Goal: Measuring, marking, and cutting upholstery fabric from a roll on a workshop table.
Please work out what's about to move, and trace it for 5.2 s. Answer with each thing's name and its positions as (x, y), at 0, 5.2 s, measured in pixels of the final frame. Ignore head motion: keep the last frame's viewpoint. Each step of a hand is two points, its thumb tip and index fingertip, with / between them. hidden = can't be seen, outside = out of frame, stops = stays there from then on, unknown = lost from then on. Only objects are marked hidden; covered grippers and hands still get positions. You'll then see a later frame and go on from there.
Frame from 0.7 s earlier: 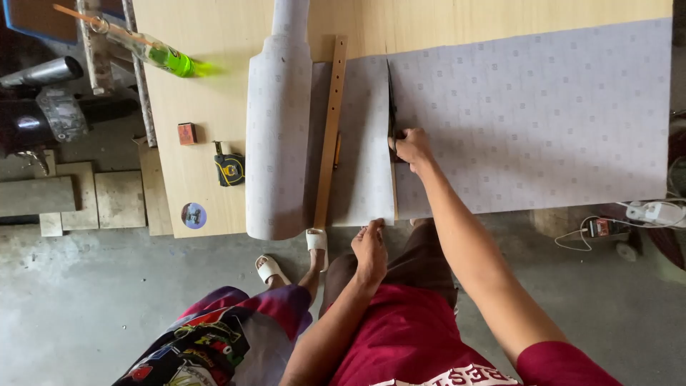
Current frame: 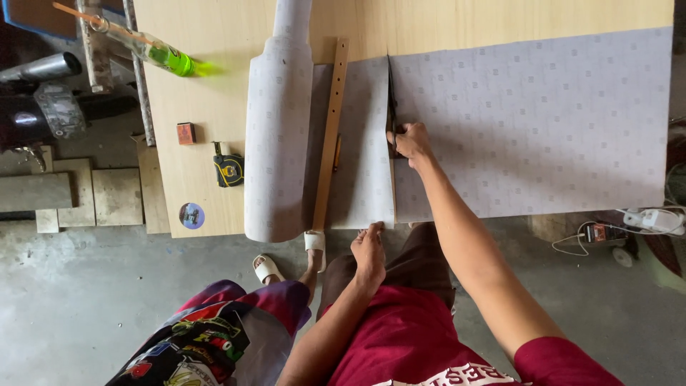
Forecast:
black metal scissors: (392, 118) outside
cut sheet of grey fabric: (531, 129) outside
left hand: (382, 224)/(379, 230) outside
right hand: (382, 131)/(393, 140) outside

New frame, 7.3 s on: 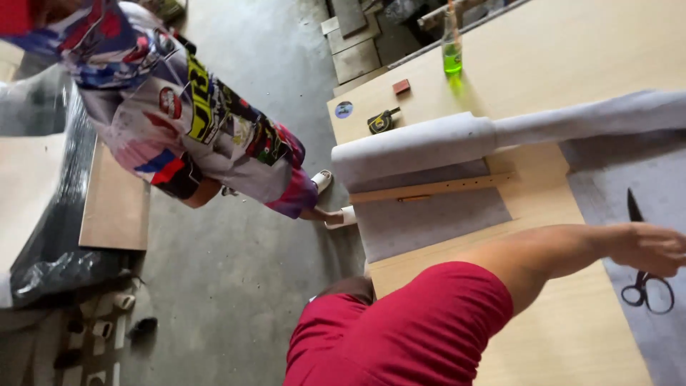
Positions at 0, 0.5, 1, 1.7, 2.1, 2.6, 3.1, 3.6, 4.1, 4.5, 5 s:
black metal scissors: (643, 263) (626, 242) stops
roll of grey fabric: (461, 139) (461, 139) (461, 139) (461, 139) (461, 139) (461, 139) (461, 139) (461, 139) (461, 139) (461, 139) (444, 134)
wooden ruler with holes: (431, 189) (431, 189) (436, 183) (447, 186) (469, 181) (550, 299) (591, 248) (589, 270) (574, 246) stops
orange pencil: (414, 198) hidden hidden hidden hidden (538, 282) (562, 246) (586, 208) (580, 204) stops
left hand: (665, 260)/(654, 267) (603, 249)/(623, 245) (414, 204)/(414, 177) (421, 197)/(419, 190) (445, 203)/(439, 192) (525, 302)/(513, 284) (581, 240)/(598, 233) (574, 254)/(595, 254) (408, 219)/(410, 205) (361, 212)/(351, 210) (359, 225)/(357, 229)

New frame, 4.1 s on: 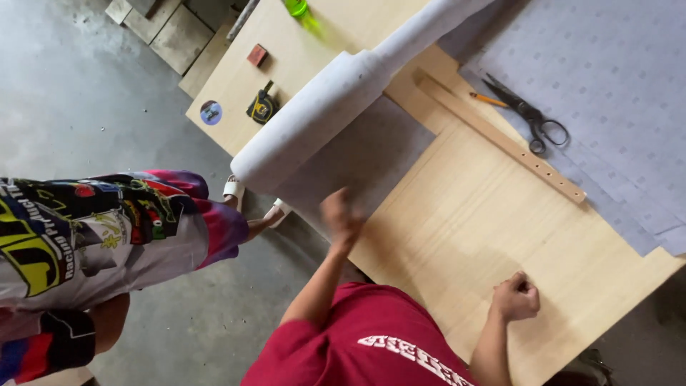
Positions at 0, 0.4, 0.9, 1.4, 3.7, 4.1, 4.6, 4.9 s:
roll of grey fabric: (338, 91) (338, 91) (330, 97) (337, 101) (348, 100) (333, 105) (338, 120) (331, 130)
left hand: (353, 203)/(347, 189) (303, 220)/(292, 222) (313, 238)/(314, 243) (249, 203)/(266, 207) (288, 208)/(282, 209) (285, 207)/(282, 201) (289, 217)/(281, 210) (294, 236)/(283, 227)
right hand: (527, 272)/(514, 282) (421, 206)/(423, 207) (372, 181)/(402, 187) (433, 239)/(446, 264) (396, 24)/(428, 9) (425, 233)/(471, 247) unknown

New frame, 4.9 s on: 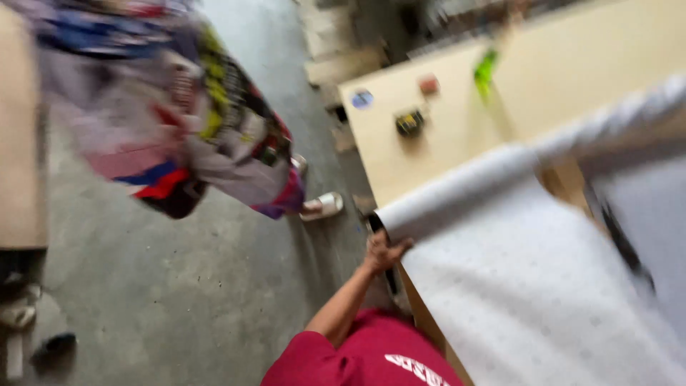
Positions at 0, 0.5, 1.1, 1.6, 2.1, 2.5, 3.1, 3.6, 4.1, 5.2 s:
roll of grey fabric: (493, 177) (511, 204) (514, 164) (501, 163) (504, 168) (501, 164) (509, 169) stops
left hand: (412, 238)/(398, 225) (405, 231)/(410, 242) (415, 182)/(409, 187) (395, 194)/(397, 195) (394, 173)/(387, 181) (407, 189)/(398, 188) (420, 195)/(399, 179) (463, 247)/(477, 218) (472, 242)/(481, 212) (488, 235)/(492, 203)

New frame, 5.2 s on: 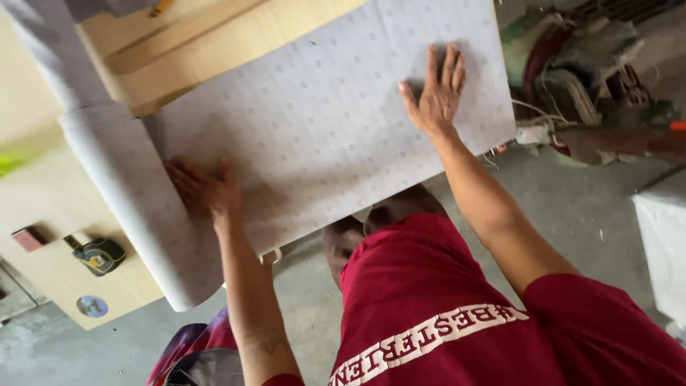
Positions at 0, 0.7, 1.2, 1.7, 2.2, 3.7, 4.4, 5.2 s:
roll of grey fabric: (113, 161) (92, 163) (104, 158) (42, 130) (88, 163) (75, 193) (87, 179) (81, 165)
left hand: (220, 157)/(173, 162) (90, 87)/(43, 80) outside outside outside (138, 316)/(145, 307) (176, 183)/(147, 179) (172, 284)/(166, 314)
right hand: (401, 82)/(433, 45) (394, 89)/(429, 51) (385, 83)/(417, 46) (391, 79)/(421, 45) (341, 66)/(372, 28) (387, 86)/(424, 46) stops

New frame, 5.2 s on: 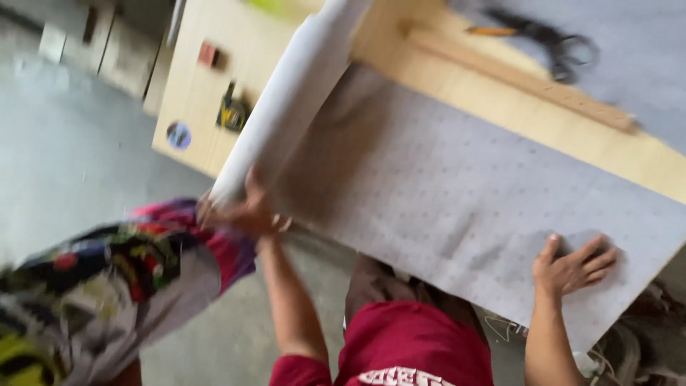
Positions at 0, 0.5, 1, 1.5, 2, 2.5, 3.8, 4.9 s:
roll of grey fabric: (305, 64) (306, 68) (278, 99) (270, 138) (262, 180) stops
left hand: (256, 193)/(228, 207) (292, 145)/(253, 103) (274, 131)/(242, 94) unknown
right hand: (555, 235)/(604, 237) (555, 234)/(603, 235) (548, 231)/(595, 233) (544, 231)/(585, 236) (530, 258)/(581, 261) (532, 256)/(584, 257) (531, 255)/(584, 259) (527, 266)/(579, 265)

